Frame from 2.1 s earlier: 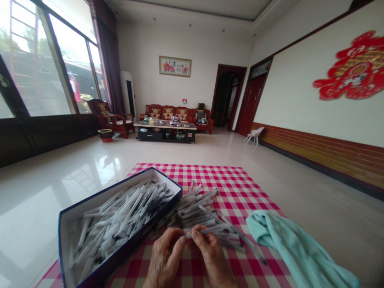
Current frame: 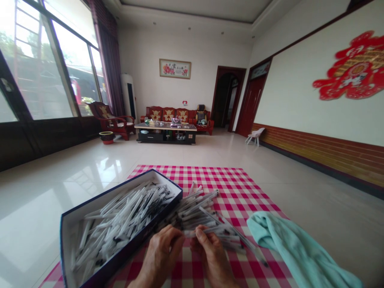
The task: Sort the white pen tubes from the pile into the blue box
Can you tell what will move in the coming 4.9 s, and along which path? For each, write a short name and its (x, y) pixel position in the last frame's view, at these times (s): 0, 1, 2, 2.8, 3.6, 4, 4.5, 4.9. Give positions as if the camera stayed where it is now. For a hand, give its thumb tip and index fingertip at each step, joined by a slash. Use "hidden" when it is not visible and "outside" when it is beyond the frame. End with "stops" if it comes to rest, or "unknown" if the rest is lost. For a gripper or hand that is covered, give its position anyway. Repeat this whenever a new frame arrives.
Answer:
white pen tube: (204, 231) (197, 233) (202, 234) (202, 233) (201, 233) (204, 230) (213, 226) (201, 231)
left hand: (181, 235)/(183, 244) (154, 212)/(155, 205) (187, 240)/(186, 231) (193, 241)/(188, 263) (195, 242)/(186, 264) (189, 245)/(194, 241) (184, 234)/(183, 252) (192, 241)/(190, 259)
right hand: (199, 231)/(198, 230) (192, 237)/(185, 246) (197, 230)/(193, 238) (197, 231)/(197, 250) (200, 228)/(197, 228) (200, 230)/(198, 230) (212, 222)/(210, 223) (195, 236)/(193, 236)

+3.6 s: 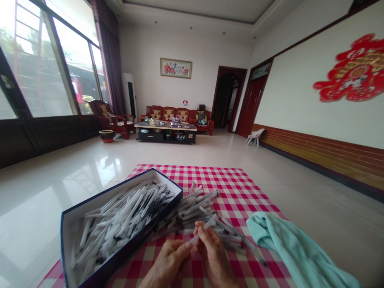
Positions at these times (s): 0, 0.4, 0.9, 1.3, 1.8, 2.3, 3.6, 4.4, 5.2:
white pen tube: (201, 232) (204, 230) (213, 226) (201, 231) (133, 209) hidden hidden hidden hidden
white pen tube: (244, 239) (244, 239) (244, 239) (244, 239) (244, 239) (244, 239) (236, 239) (234, 232) (209, 227)
left hand: (195, 241)/(186, 263) (189, 245)/(194, 241) (185, 233)/(183, 251) (192, 240)/(190, 258) (139, 209)/(139, 213) (162, 215)/(163, 214) (188, 246)/(190, 254) (202, 265)/(200, 274) (191, 246)/(196, 248)
right hand: (200, 228)/(197, 227) (200, 229)/(198, 229) (212, 222)/(209, 222) (195, 236)/(193, 236) (195, 236)/(188, 231) (192, 235)/(189, 237) (231, 229)/(230, 233) (229, 216)/(228, 211) (213, 219)/(214, 214)

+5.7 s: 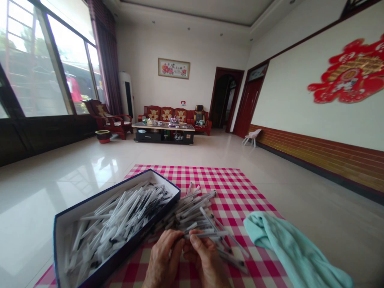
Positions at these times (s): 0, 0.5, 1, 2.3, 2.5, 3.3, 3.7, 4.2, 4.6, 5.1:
left hand: (182, 241)/(185, 237) (178, 238)/(179, 244) (178, 236)/(177, 248) (179, 237)/(178, 249) (178, 236)/(176, 253) (179, 236)/(179, 250) (165, 223)/(165, 220) (152, 217)/(154, 211) (180, 238)/(183, 245) (155, 216)/(155, 217)
right hand: (193, 234)/(192, 232) (191, 238)/(191, 234) (191, 238)/(190, 233) (190, 240)/(190, 236) (190, 239)/(190, 236) (191, 238)/(191, 234) (193, 235)/(193, 231) (193, 236)/(192, 232) (192, 236)/(191, 234) (199, 231)/(198, 225)

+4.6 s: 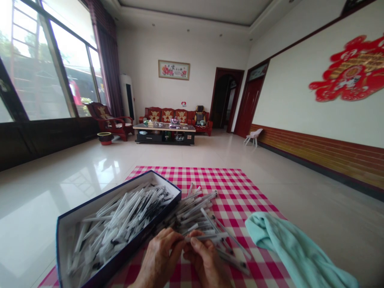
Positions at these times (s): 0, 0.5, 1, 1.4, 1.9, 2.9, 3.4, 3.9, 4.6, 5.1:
white pen tube: (206, 237) (210, 236) (201, 237) (183, 233) (197, 240) (203, 234) (200, 234) (200, 237) (201, 234) (200, 234)
left hand: (181, 239)/(184, 247) (156, 217)/(156, 219) (142, 213)/(143, 212) (170, 232)/(181, 216) (172, 236)/(179, 231) (184, 246)/(189, 248) (188, 239)/(189, 263) (187, 249)/(187, 262) (185, 248)/(190, 247) (187, 242)/(188, 262)
right hand: (193, 237)/(192, 235) (200, 232)/(199, 226) (188, 243)/(187, 243) (183, 254)/(175, 258) (211, 233)/(191, 229) (195, 234)/(194, 242) (196, 233)/(194, 246) (196, 233)/(195, 244) (196, 231)/(193, 242) (196, 233)/(195, 251)

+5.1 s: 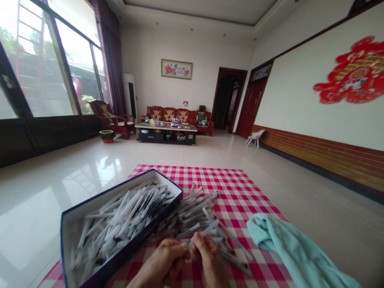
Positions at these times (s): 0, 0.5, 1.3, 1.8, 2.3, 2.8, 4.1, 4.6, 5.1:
white pen tube: (202, 234) (203, 233) (202, 233) (206, 230) (239, 215) (200, 227) hidden hidden hidden
white pen tube: (185, 233) (185, 233) (185, 233) (185, 233) (185, 233) (185, 233) (185, 233) (180, 234) (202, 237)
left hand: (189, 241)/(189, 261) (189, 248)/(187, 258) (188, 246)/(191, 250) (193, 243)/(190, 263) (196, 245)/(197, 268) (187, 233)/(192, 241) (162, 220)/(165, 217) (169, 239)/(172, 244) (187, 245)/(192, 244)
right hand: (198, 232)/(197, 250) (201, 230)/(200, 247) (199, 232)/(197, 242) (202, 229)/(201, 246) (236, 210)/(234, 218) (197, 233)/(189, 239) (181, 253)/(175, 258) (192, 239)/(186, 242) (194, 235)/(188, 233)

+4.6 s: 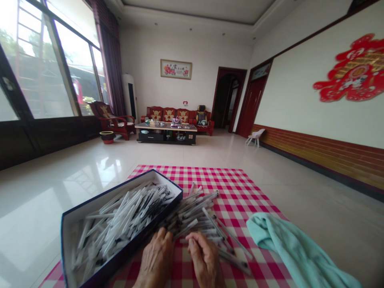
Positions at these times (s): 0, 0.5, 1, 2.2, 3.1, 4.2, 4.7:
white pen tube: (179, 234) (201, 237) (207, 232) stops
left hand: (169, 238)/(172, 244) (187, 245)/(192, 244) (183, 244)/(189, 243) (185, 243)/(187, 246) (183, 240)/(184, 251) (180, 237)/(183, 234) (182, 239)/(183, 248)
right hand: (192, 238)/(186, 242) (194, 235)/(188, 233) (195, 233)/(194, 233) (195, 233)/(194, 234) (196, 232)/(194, 233) (199, 230)/(195, 233) (198, 230)/(195, 232)

